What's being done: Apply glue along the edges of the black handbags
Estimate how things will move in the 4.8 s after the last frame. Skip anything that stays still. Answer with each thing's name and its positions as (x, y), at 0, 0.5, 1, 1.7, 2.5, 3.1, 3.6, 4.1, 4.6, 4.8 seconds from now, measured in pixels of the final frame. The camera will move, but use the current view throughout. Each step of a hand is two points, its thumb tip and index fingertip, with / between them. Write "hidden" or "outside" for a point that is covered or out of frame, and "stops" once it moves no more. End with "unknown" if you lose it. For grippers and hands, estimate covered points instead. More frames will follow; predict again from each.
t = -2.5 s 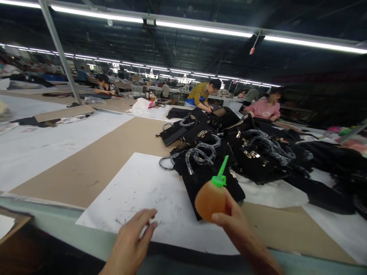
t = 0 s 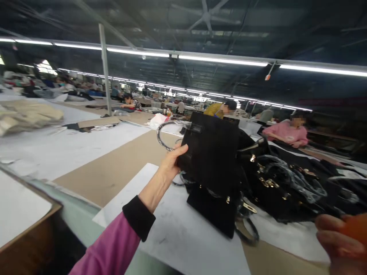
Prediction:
amber glue bottle with green nozzle: hidden (210, 172) (173, 158) (170, 166) (168, 168) (166, 169) (171, 165) (214, 190) (218, 183) (216, 181)
black handbag with wrapped handles: (210, 151) (141, 196) (135, 201) (126, 211) (98, 211) (135, 207) (132, 199) (127, 200) (143, 211) (143, 212)
left hand: (188, 146)/(190, 143) (121, 217)/(127, 209) unknown

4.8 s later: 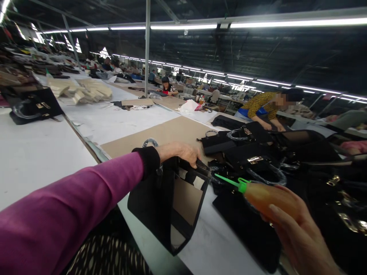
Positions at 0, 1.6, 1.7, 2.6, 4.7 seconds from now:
amber glue bottle with green nozzle: (271, 201) (255, 189) (258, 190) (249, 192) (243, 208)
right hand: (270, 205)/(276, 188) (252, 187)/(266, 177) (252, 187)/(267, 177) (243, 191)/(262, 178) (237, 205)/(248, 191)

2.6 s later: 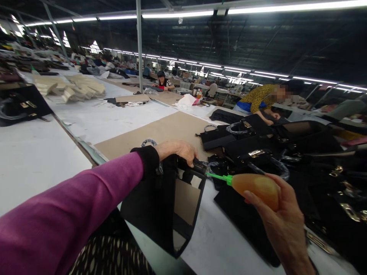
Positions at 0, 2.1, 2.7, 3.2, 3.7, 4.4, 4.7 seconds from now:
amber glue bottle with green nozzle: (254, 189) (247, 205) (244, 218) (240, 232) (241, 225) (221, 203) (218, 202)
black handbag with wrapped handles: (163, 205) hidden (166, 202) (168, 195) (170, 186) (157, 186) (154, 192)
right hand: (248, 188)/(266, 173) (242, 202)/(251, 187) (238, 219)/(248, 197) (233, 234)/(241, 209) (238, 220)/(237, 210) (218, 200)/(229, 193) (214, 199)/(226, 192)

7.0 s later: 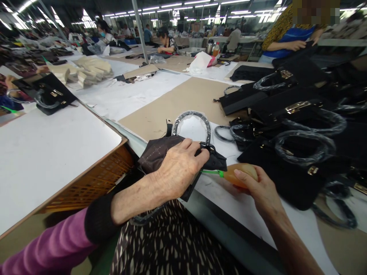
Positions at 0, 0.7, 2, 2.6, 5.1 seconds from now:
amber glue bottle with green nozzle: (239, 176) (237, 182) (235, 194) (237, 195) (305, 81)
black handbag with wrapped handles: (172, 166) (172, 164) (173, 165) (173, 165) (184, 145)
left hand: (196, 164)/(203, 159) (195, 163)/(204, 157) (196, 163)/(204, 156) (196, 163)/(204, 156) (188, 174)/(204, 178)
right hand: (236, 169)/(240, 167) (234, 177)/(236, 174) (232, 188)/(229, 184) (236, 188)/(228, 186) (342, 60)/(308, 67)

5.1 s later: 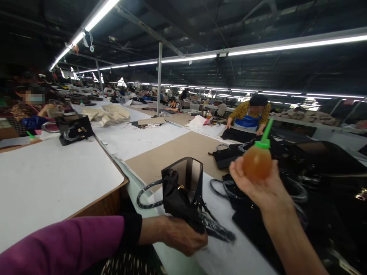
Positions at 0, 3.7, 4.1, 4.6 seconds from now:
amber glue bottle with green nozzle: (257, 163) (266, 205) (255, 202) (250, 205)
black handbag with wrapped handles: (183, 195) (177, 217) (174, 222) (175, 221)
left hand: (186, 228)/(201, 237) (199, 184)/(200, 183) (197, 189)/(199, 187) (197, 190)/(196, 190)
right hand: (269, 156)/(255, 156) (259, 203)/(271, 188) (248, 200)/(261, 185) (244, 204)/(257, 189)

